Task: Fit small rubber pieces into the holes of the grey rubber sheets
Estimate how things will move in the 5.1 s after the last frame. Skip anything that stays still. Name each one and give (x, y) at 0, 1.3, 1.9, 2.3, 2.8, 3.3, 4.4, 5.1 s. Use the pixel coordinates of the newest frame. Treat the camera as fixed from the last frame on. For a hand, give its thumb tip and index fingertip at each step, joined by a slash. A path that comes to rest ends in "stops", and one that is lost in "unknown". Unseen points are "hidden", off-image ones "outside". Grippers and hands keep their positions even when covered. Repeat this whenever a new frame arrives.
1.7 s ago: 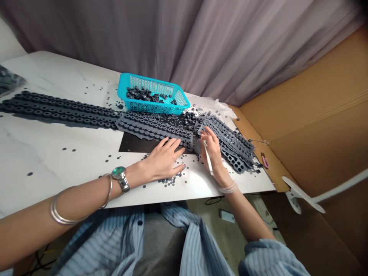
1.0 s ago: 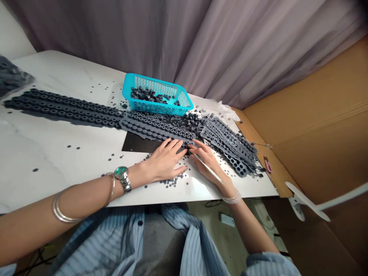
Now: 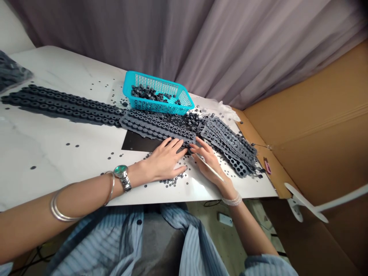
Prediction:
white pen-shaped tool: (209, 167) (217, 152) (205, 157) (198, 155) (204, 157) (206, 150) (211, 155) (196, 163)
left hand: (186, 167)/(186, 150) (186, 166)/(185, 147) (186, 167)/(185, 148) (185, 167)/(185, 148) (183, 159)/(185, 140) (183, 160)/(184, 145) stops
right hand: (194, 154)/(190, 153) (200, 141)/(196, 139) (189, 146)/(186, 145) (191, 140)/(186, 138) (192, 143)/(189, 143) (205, 138)/(199, 137) (199, 142)/(195, 139) (192, 146)/(187, 144)

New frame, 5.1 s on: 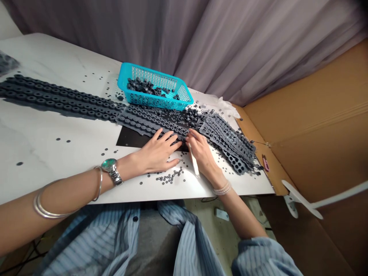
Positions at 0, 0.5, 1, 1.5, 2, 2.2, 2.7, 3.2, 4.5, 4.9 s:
white pen-shaped tool: (194, 160) (213, 155) (206, 166) (197, 158) (215, 151) (207, 151) (203, 155) (192, 148) (202, 159) (197, 163)
right hand: (190, 143)/(185, 140) (197, 143)/(194, 141) (189, 152)/(185, 151) (196, 142)/(190, 140) (199, 138)/(196, 137) (189, 140)/(186, 139) (185, 145)/(182, 144) (190, 139)/(182, 137) (184, 146)/(180, 145) (182, 145)/(178, 145)

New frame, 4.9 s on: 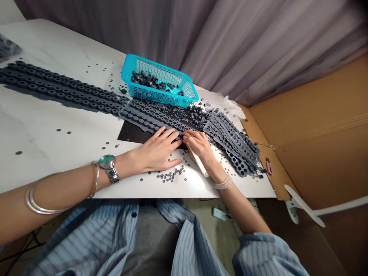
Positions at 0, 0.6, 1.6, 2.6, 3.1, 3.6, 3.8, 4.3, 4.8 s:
white pen-shaped tool: (199, 163) (211, 155) (200, 164) (202, 162) (215, 141) (212, 157) (210, 161) (200, 169) (213, 148)
right hand: (185, 143)/(180, 142) (191, 141)/(189, 141) (186, 144)/(182, 142) (187, 144)/(183, 142) (209, 129)/(205, 128) (193, 143)/(190, 142) (190, 147)/(186, 147) (185, 149)/(180, 148) (197, 135)/(194, 135)

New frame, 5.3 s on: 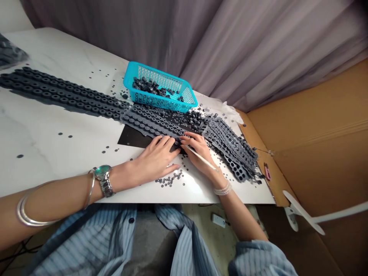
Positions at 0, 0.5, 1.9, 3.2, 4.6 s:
white pen-shaped tool: (201, 158) (196, 164) (196, 171) (194, 156) (197, 160)

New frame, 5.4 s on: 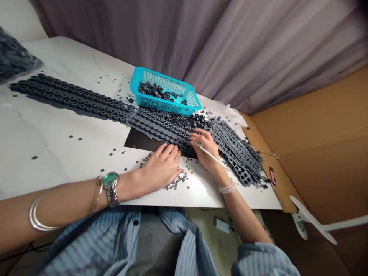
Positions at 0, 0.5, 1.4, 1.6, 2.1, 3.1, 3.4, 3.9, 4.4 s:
white pen-shaped tool: (212, 156) (202, 165) (215, 141) (220, 142) (202, 142) (187, 156) (187, 153) (217, 133) (193, 143)
left hand: (183, 168)/(180, 153) (182, 168)/(180, 154) (182, 168)/(183, 153) (182, 166)/(180, 156) (171, 155)/(174, 142) (169, 158)/(173, 145) (170, 158)/(173, 145) (170, 153)/(173, 139) (168, 150)/(169, 140)
right hand: (192, 141)/(190, 140) (183, 151)/(178, 151) (205, 128)/(200, 126) (206, 130)/(204, 131) (185, 132)/(182, 131) (174, 141)/(172, 142) (182, 134)/(179, 135) (198, 123)/(195, 126) (174, 137)/(171, 138)

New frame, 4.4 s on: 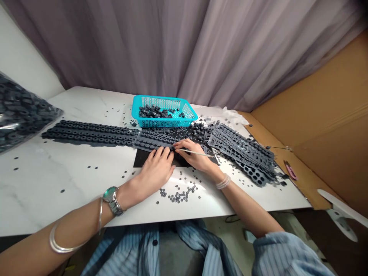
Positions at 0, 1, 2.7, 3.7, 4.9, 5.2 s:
white pen-shaped tool: (195, 153) (196, 149) hidden (193, 173) (198, 164) (195, 167)
right hand: (177, 150)/(175, 151) (187, 138)/(182, 138) unknown

